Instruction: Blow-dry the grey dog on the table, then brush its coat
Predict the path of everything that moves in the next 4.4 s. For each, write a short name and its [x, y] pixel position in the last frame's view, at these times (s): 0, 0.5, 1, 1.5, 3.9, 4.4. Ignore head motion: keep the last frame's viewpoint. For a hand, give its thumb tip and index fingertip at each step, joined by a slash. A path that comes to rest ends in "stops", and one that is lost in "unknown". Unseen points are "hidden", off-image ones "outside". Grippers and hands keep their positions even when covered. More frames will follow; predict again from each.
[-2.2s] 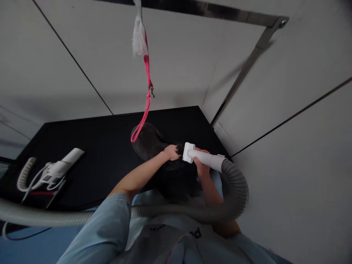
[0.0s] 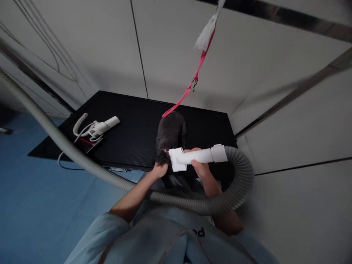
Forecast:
white dryer nozzle with grey hose: [198, 156] [186, 147] [191, 144] [196, 149] [197, 147] [198, 134]
left hand: [169, 159]/[172, 156] [163, 165]/[160, 152] [162, 159]/[163, 150] [169, 158]/[172, 156] unknown
right hand: [191, 160]/[193, 151] [180, 151]/[181, 142] [187, 149]/[186, 141] [191, 152]/[191, 144] [189, 145]/[193, 138] [196, 130]/[194, 128]

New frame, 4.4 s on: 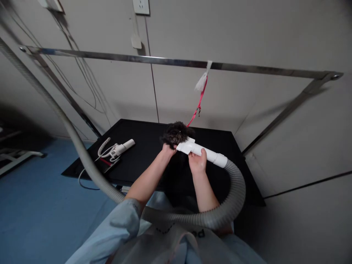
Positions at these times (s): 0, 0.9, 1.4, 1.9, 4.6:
white dryer nozzle with grey hose: [202, 152] [194, 155] [172, 177] [195, 162] [203, 170]
grey dog: hidden [175, 135] [182, 135] [185, 135] [190, 139]
right hand: [201, 148]/[198, 146] [185, 156]/[190, 148] [173, 170]/[168, 167] [188, 162]/[190, 152] [204, 164]/[200, 163]

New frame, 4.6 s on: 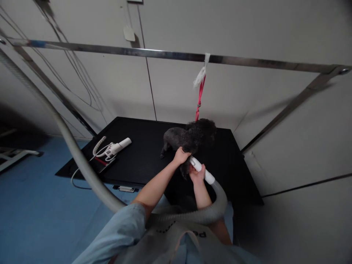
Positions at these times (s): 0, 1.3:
white dryer nozzle with grey hose: [201, 169] [212, 175]
grey dog: [188, 138] [192, 146]
left hand: [192, 154]/[189, 150] [183, 159]/[186, 168]
right hand: [203, 164]/[198, 163] [211, 172]/[208, 171]

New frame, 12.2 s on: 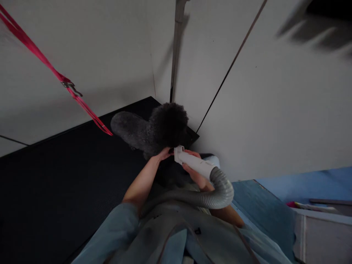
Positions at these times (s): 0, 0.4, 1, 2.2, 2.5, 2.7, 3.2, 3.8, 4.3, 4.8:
white dryer nozzle with grey hose: [194, 162] [198, 156] [170, 149] [157, 150] [150, 162] [146, 180] [160, 183] [183, 173] [180, 174] [180, 167]
grey dog: [149, 132] [149, 134] [115, 154] [79, 148] [89, 143] [103, 135] [145, 130] [153, 129] [155, 132] [157, 134]
left hand: [176, 143]/[176, 147] [169, 147]/[170, 159] [110, 201]/[110, 206] [119, 152]/[134, 147] [125, 154]/[137, 155] [135, 155]/[136, 161] [152, 157]/[150, 157] [150, 152]/[152, 153] [140, 154]/[151, 151] [142, 159]/[150, 154]
right hand: [182, 165]/[187, 154] [192, 156]/[194, 150] [164, 154]/[166, 145] [149, 154]/[152, 145] [140, 174]/[138, 159] [141, 182]/[133, 175] [157, 183]/[150, 174] [169, 180]/[171, 165] [171, 179]/[174, 167] [177, 168]/[178, 161]

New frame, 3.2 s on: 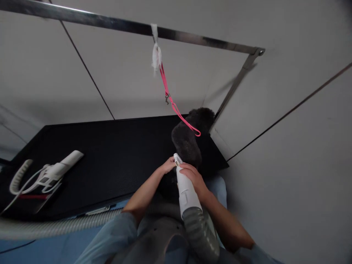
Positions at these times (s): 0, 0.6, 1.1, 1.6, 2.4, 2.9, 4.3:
white dryer nozzle with grey hose: [185, 185] [208, 187] [201, 190] [202, 185] [213, 216] hidden [216, 209]
grey dog: [188, 138] [194, 139] [193, 143] [193, 145] [198, 151] [198, 149] [190, 149]
left hand: [181, 163]/[179, 162] [181, 157]/[182, 159] [172, 156]/[180, 158] [171, 161]/[178, 160] [187, 168]/[186, 164] [187, 174]/[192, 187] [179, 170]/[178, 175]
right hand: [182, 183]/[180, 173] [193, 186]/[200, 174] [191, 189]/[198, 180] [199, 183]/[201, 178] [199, 216]/[207, 202] unknown

